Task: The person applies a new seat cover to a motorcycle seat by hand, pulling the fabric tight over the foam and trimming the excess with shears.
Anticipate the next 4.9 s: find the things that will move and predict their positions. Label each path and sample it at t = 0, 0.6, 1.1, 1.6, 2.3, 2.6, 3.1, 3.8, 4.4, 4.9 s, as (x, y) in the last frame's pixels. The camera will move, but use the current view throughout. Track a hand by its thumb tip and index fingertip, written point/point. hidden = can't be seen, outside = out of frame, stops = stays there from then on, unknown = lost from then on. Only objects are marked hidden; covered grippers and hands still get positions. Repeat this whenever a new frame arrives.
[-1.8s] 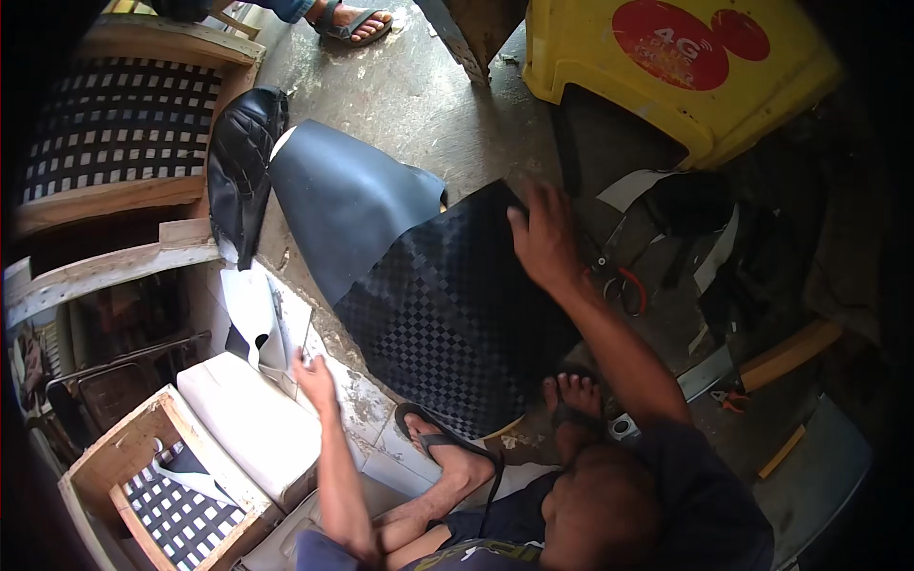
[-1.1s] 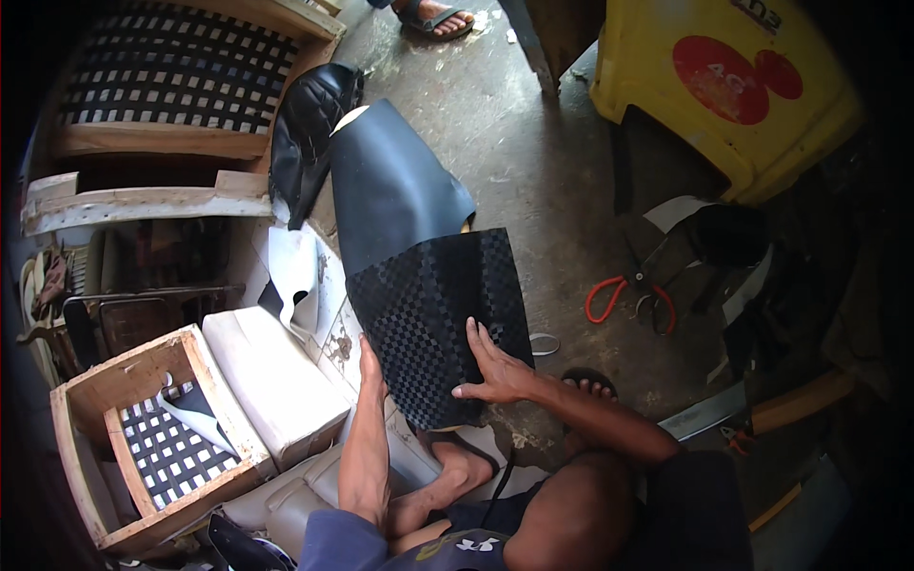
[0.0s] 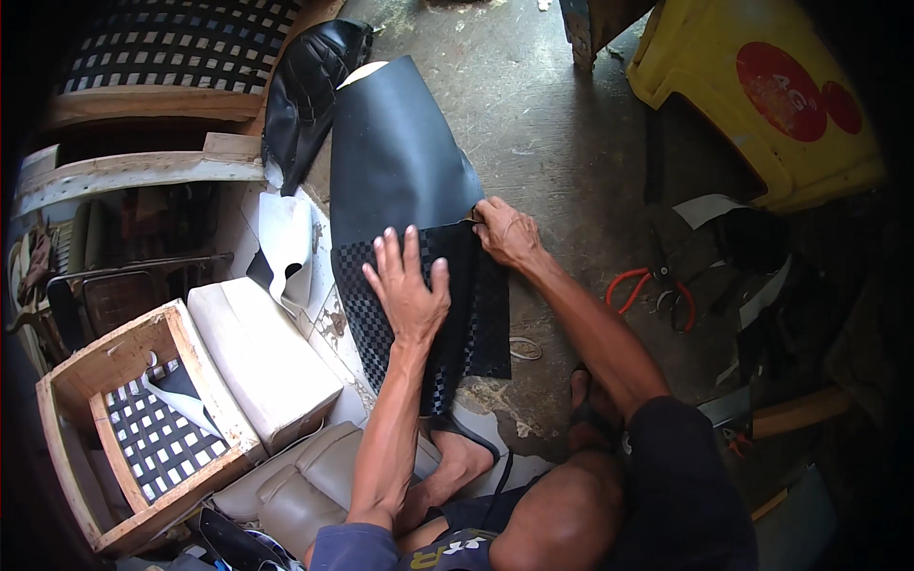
black checkered seat cover fabric: (431, 314) (432, 309) (430, 310) (430, 309) (439, 303) (456, 299) (458, 295) stops
left hand: (438, 262)/(409, 230) (448, 228)/(440, 221) (451, 226)/(442, 215) (417, 282)/(385, 255) (383, 344)/(396, 342) (396, 334)/(395, 322) (364, 286)/(386, 270) (371, 263)/(353, 251) (480, 159)/(462, 171) (485, 179)/(475, 172)
right hand: (477, 228)/(480, 214) (472, 223)/(474, 214) (471, 221)/(468, 206) (476, 220)/(479, 218) (506, 237)/(514, 210) (517, 274)/(527, 253) (512, 266)/(519, 244) (492, 223)/(499, 204) (501, 241)/(504, 222) (488, 202)/(492, 189)

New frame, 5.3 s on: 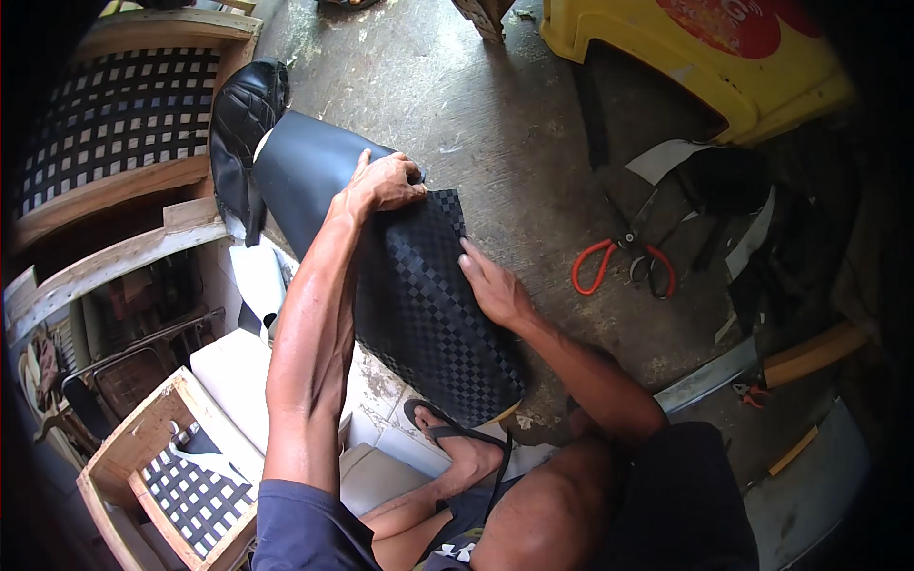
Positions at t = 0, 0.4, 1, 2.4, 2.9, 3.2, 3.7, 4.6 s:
black checkered seat cover fabric: (428, 304) (428, 304) (440, 310) (443, 287) (429, 292) stops
left hand: (424, 192)/(414, 177) (426, 183)/(414, 172) (413, 196)/(403, 176) (338, 260)/(324, 255) (376, 308)/(345, 312) (345, 311)/(345, 300) (350, 311)/(330, 300) (373, 329)/(399, 304)
right hand: (466, 259)/(468, 240) (517, 353)/(506, 345) (527, 366)/(518, 368) (555, 325)/(555, 318) (408, 287)/(406, 232) (393, 195)/(407, 167) (405, 207)/(410, 175) (492, 274)/(485, 252)

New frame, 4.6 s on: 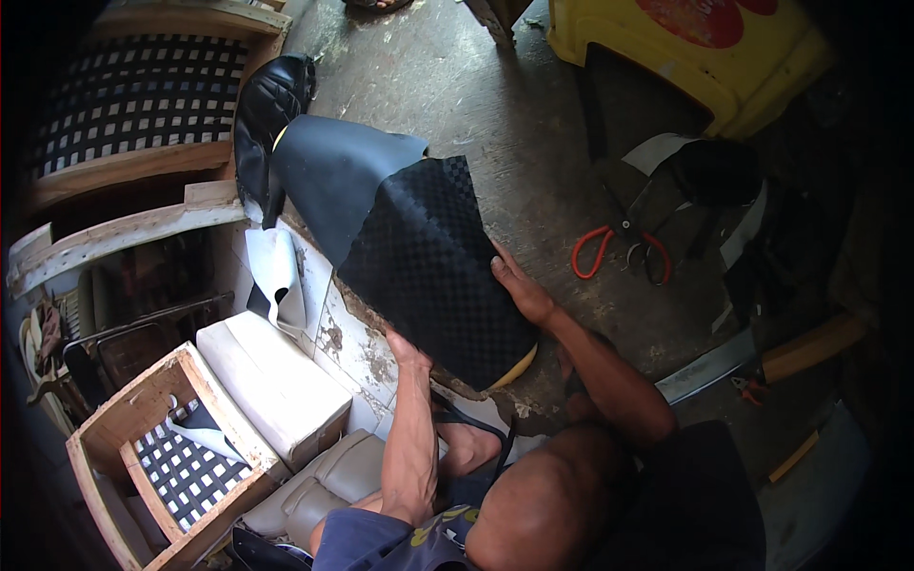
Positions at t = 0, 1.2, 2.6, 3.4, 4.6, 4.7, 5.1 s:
black checkered seat cover fabric: (436, 271) (434, 272) (442, 273) (456, 278) (450, 266) (456, 266) (444, 271)
left hand: (379, 310)/(406, 288) (481, 322)/(467, 284) (436, 296)/(409, 267) (453, 264)/(423, 230) (467, 271)/(445, 233) (473, 270)/(452, 232) (468, 264)/(448, 228)
right hand: (495, 255)/(490, 238) (543, 314)/(533, 318) (556, 311)/(551, 302) (560, 298)/(567, 273) (430, 244)/(430, 206) (449, 230)/(445, 199) (476, 195)/(461, 191)

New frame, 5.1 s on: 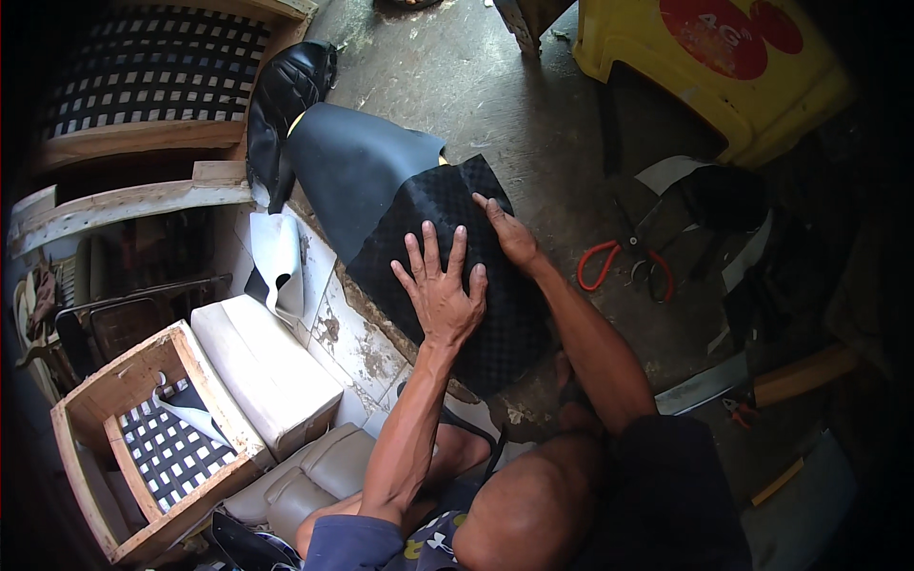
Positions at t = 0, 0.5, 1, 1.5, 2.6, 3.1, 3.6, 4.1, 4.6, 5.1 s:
black checkered seat cover fabric: (453, 271) (456, 270) (467, 253) (482, 255) (478, 245) (470, 252) (467, 254) (438, 282) (479, 248) (442, 275)
left hand: (478, 266)/(461, 228) (429, 312)/(400, 291) (409, 299)/(422, 275) (412, 279)/(416, 281) (459, 282)/(479, 271) (481, 309)/(498, 312) (458, 296)/(469, 285) (387, 316)/(395, 297) (418, 274)/(414, 275) (414, 264)/(376, 271)
right hand: (490, 199)/(475, 194) (471, 286)/(485, 234) (517, 241)/(529, 196) (580, 268)/(588, 251) (499, 287)/(483, 238) (501, 289)/(495, 235) (501, 289)/(493, 237) unknown

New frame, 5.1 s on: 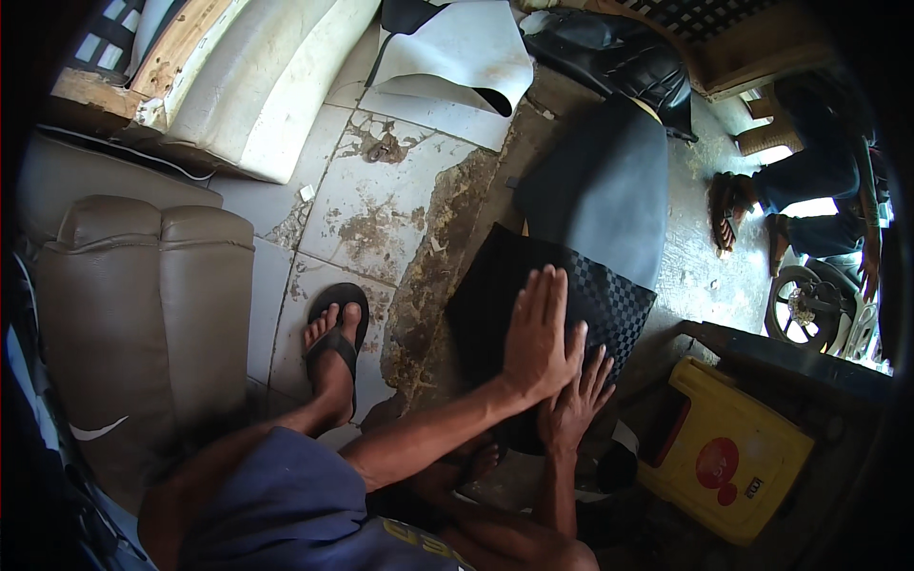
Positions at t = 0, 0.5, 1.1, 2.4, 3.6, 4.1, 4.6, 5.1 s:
black checkered seat cover fabric: (550, 331) (553, 333) (563, 345) (581, 350) (577, 342) (588, 352) (573, 344) (587, 362)
left hand: (573, 317)/(551, 266) (555, 290)/(505, 261) (536, 276)/(508, 254) (564, 370)/(583, 332) (500, 423)/(541, 412) (529, 421)/(565, 403) (550, 227)/(546, 207) (531, 189)/(521, 199)
right hand: (553, 373)/(583, 347) (625, 319)/(646, 304) (651, 320)/(621, 309) (562, 440)/(577, 439) (552, 437)/(563, 437) (559, 455)/(571, 453) (542, 420)/(520, 404) (542, 440)/(530, 445)

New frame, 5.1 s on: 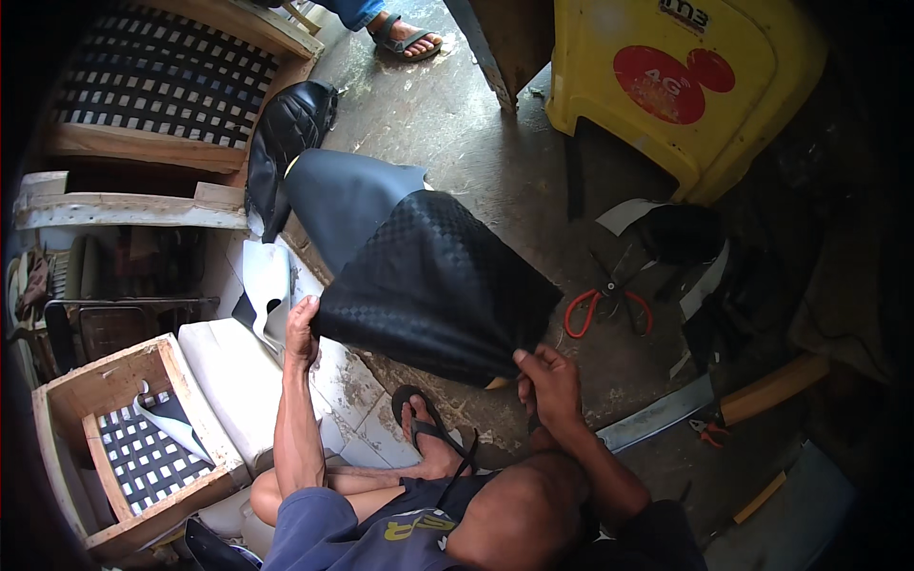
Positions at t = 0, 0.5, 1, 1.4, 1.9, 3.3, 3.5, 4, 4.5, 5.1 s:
black checkered seat cover fabric: (440, 290) (443, 299) (442, 307) (437, 304) (445, 287) (468, 278) stops
left hand: (316, 299)/(327, 301) (327, 311)/(331, 320) (324, 315)/(325, 327) (321, 314)/(323, 325) (328, 323)/(331, 331) (399, 209)/(382, 196) (406, 204)/(390, 207) stops
right hand: (520, 353)/(525, 364) (502, 379)/(508, 391) (490, 391)/(496, 402) (490, 381)/(507, 400) (518, 360)/(533, 380) (515, 244)/(524, 236) (507, 243)/(515, 245) (513, 242)/(519, 247) stops

